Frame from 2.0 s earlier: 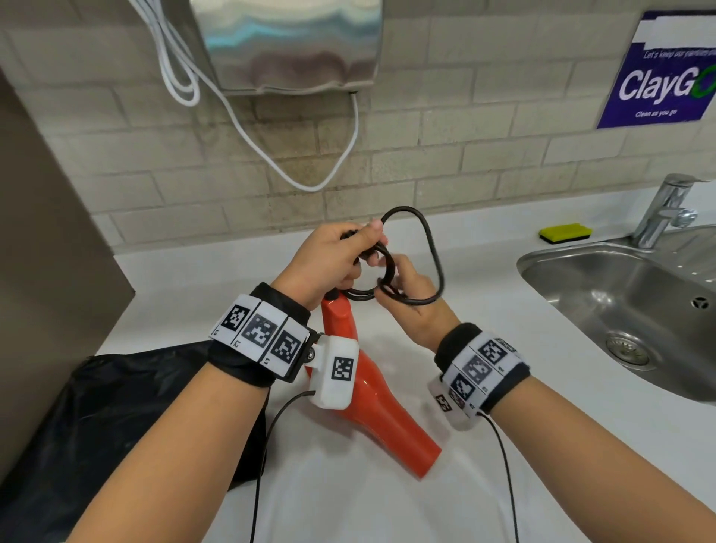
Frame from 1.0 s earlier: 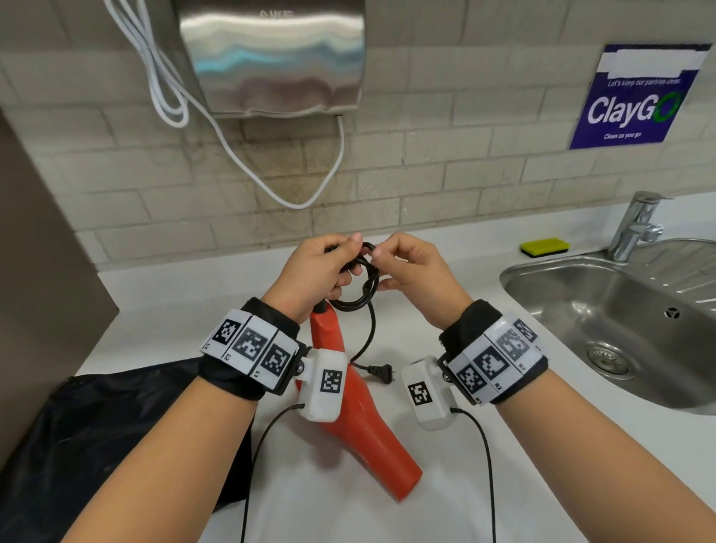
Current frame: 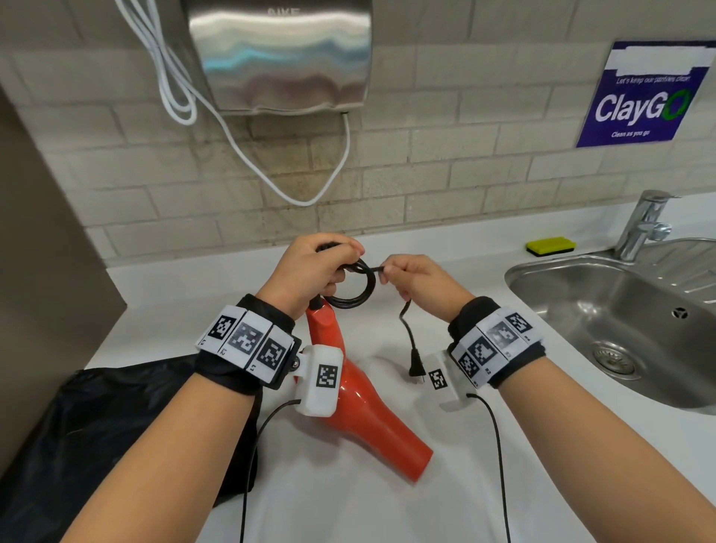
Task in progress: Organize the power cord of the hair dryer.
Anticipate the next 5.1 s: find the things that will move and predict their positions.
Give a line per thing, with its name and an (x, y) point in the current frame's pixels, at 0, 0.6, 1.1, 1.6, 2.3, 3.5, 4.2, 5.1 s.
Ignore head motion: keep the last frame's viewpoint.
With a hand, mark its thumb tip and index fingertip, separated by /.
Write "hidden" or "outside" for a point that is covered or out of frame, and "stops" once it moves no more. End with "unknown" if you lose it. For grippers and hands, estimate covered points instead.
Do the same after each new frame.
orange hair dryer: (358, 403) (360, 398) (359, 402) (361, 397) (369, 405) (369, 403) (373, 408) (367, 406)
black power cord: (358, 282) (367, 277) (364, 273) (366, 262) (381, 261) (375, 265) (376, 270) (377, 274)
left hand: (353, 254)/(364, 254) (379, 265)/(385, 260) (365, 244)/(369, 249) (363, 238)/(370, 236) (384, 247)/(390, 239) (371, 230)/(381, 237) (381, 244)/(385, 242) (388, 258)/(391, 254)
right hand: (379, 269)/(380, 284) (387, 225)/(378, 238) (413, 319)/(406, 328) (429, 261)/(430, 260) (375, 259)/(383, 248) (393, 238)/(378, 237) (379, 269)/(368, 293) (393, 211)/(392, 235)

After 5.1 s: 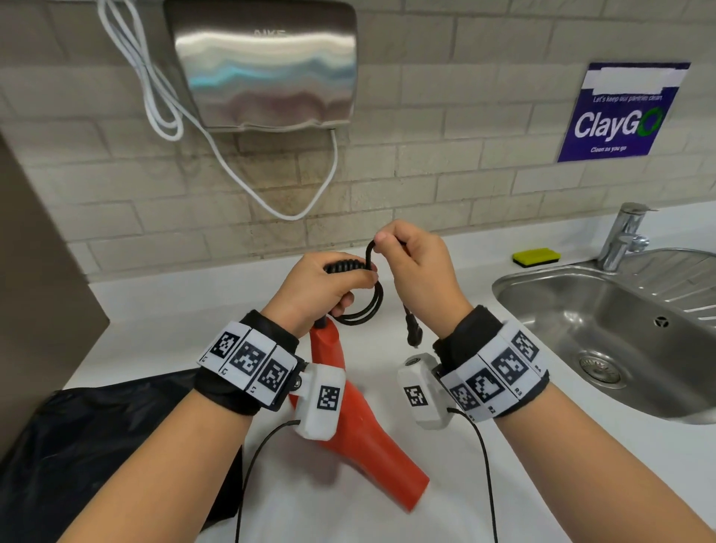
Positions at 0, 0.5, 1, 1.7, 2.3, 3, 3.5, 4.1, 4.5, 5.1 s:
black power cord: (362, 291) (362, 282) (360, 275) (364, 270) (362, 284) (358, 283) (357, 293) (358, 287) (367, 291) (357, 285)
left hand: (374, 274)/(377, 271) (360, 256)/(363, 248) (358, 244)/(361, 253) (363, 251)/(375, 255) (349, 242)/(356, 260) (367, 259)/(372, 250) (372, 256)/(371, 255) (367, 267)/(368, 259) (379, 280)/(387, 272) (352, 256)/(357, 261)
right hand: (378, 229)/(377, 252) (413, 324)/(413, 333) (435, 236)/(434, 242) (365, 281)/(367, 254) (394, 317)/(387, 336) (369, 269)/(369, 260) (350, 276)/(345, 275) (375, 265)/(370, 282) (380, 245)/(372, 259) (399, 322)/(397, 328)

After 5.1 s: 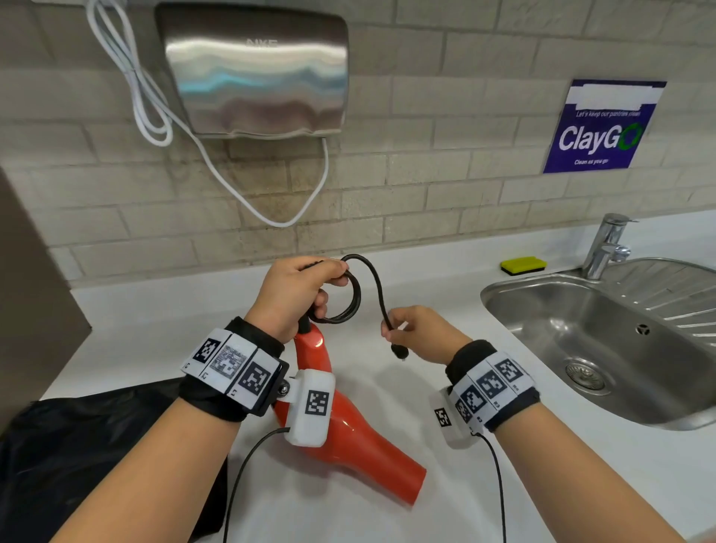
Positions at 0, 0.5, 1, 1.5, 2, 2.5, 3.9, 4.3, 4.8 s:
black power cord: (347, 293) (352, 288) (362, 282) (349, 293) (355, 295) (348, 299) (345, 290) stops
left hand: (342, 264)/(347, 269) (347, 260)/(350, 262) (366, 276)/(374, 257) (343, 253)/(346, 268) (353, 259)/(359, 260) (371, 274)/(369, 274) (341, 264)/(344, 269) (343, 260)/(345, 272) (342, 255)/(347, 259)
right hand: (389, 330)/(386, 337) (373, 276)/(374, 274) (359, 287)/(362, 271) (381, 311)/(375, 333) (364, 268)/(359, 276) (346, 289)/(347, 288) (379, 290)/(375, 299) (384, 263)/(381, 268) (360, 281)/(365, 281)

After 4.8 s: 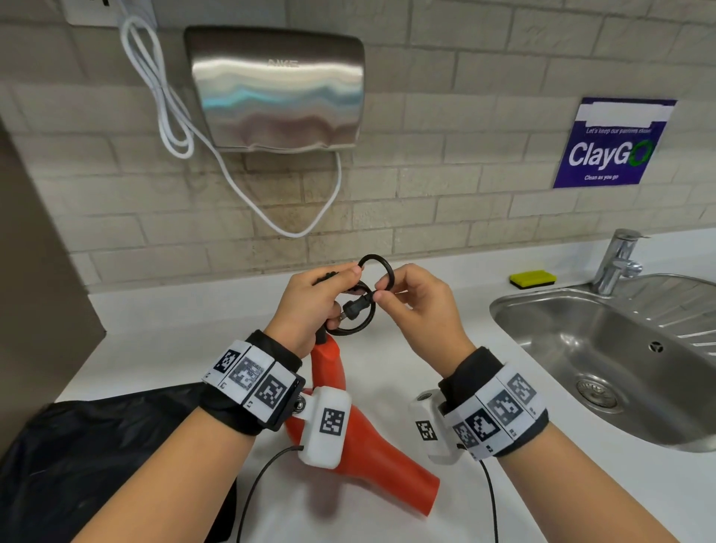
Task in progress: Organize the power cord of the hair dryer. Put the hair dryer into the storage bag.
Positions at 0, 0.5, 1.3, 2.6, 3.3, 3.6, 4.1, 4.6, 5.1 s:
left hand: (356, 267)/(361, 270) (375, 276)/(384, 280) (372, 287)/(374, 278) (365, 275)/(370, 269) (379, 290)/(376, 283) (366, 295)/(361, 282) (370, 284)/(386, 284) (385, 289)/(385, 294) (372, 290)/(375, 300)
right hand: (373, 292)/(378, 292) (374, 297)/(382, 283) (400, 293)/(392, 306) (364, 303)/(377, 294) (369, 303)/(354, 282) (368, 318)/(360, 329) (394, 293)/(385, 297) (391, 286)/(376, 287) (392, 298)/(401, 258)

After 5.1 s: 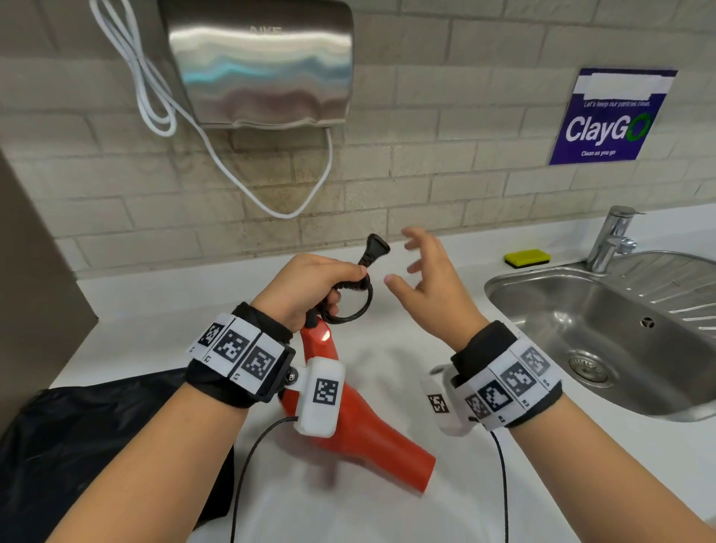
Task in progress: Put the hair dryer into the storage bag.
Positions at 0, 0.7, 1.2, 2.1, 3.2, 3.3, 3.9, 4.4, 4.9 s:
orange hair dryer: (354, 423) (361, 476) (381, 391) (394, 357) (413, 345) (405, 342) (373, 346) stops
black power cord: (351, 289) (356, 295) (365, 319) (340, 416) (335, 414) (334, 415) (315, 425) stops
black storage bag: (89, 452) (89, 452) (89, 452) (89, 452) (89, 452) (89, 452) (151, 455) (178, 443) (234, 383)
left hand: (364, 269)/(367, 279) (368, 266)/(369, 274) (377, 313)/(380, 311) (328, 424)/(347, 419) (321, 422)/(329, 414) (323, 418)/(329, 408) (139, 400)/(150, 365) (196, 354)/(200, 350) (261, 289)/(268, 286)
right hand: (384, 277)/(394, 236) (381, 480)/(369, 437) (414, 414)/(410, 379) (442, 403)/(434, 345) (415, 376)/(419, 341) (394, 370)/(394, 340) (207, 393)/(216, 375) (213, 375)/(212, 357) (277, 343)/(286, 346)

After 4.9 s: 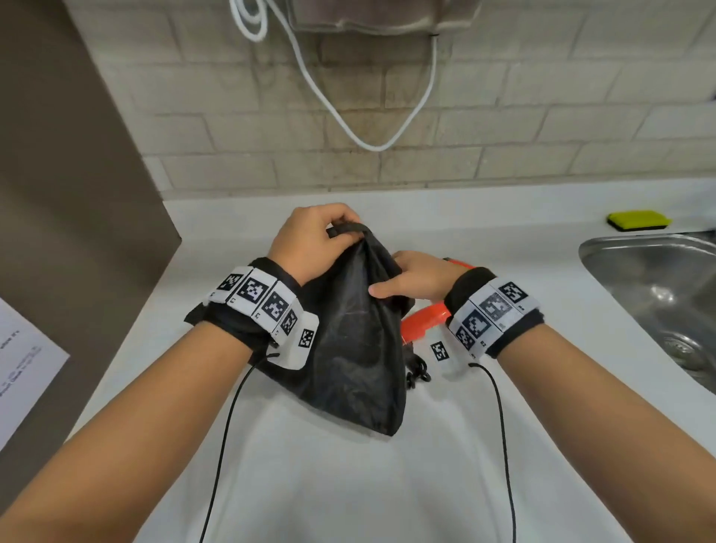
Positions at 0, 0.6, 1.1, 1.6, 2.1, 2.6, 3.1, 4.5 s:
orange hair dryer: (425, 320) (425, 320) (425, 320) (425, 320) (425, 320) (425, 320) (425, 320) (497, 313)
black storage bag: (341, 334) (415, 350) (432, 365) (385, 388) (348, 382) (353, 339) (388, 323) (330, 333)
left hand: (355, 232)/(363, 229) (388, 306)/(374, 318) (376, 329)/(374, 273) (335, 293)/(331, 280) (303, 313)/(311, 305) (304, 323)/(293, 276) (316, 307)/(361, 280) (299, 346)/(280, 309)
right hand: (367, 291)/(373, 294) (458, 230)/(452, 286) (487, 324)/(453, 318) (407, 334)/(402, 354) (386, 351)/(376, 316) (404, 313)/(382, 296) (445, 281)/(427, 276) (416, 368)/(411, 319)

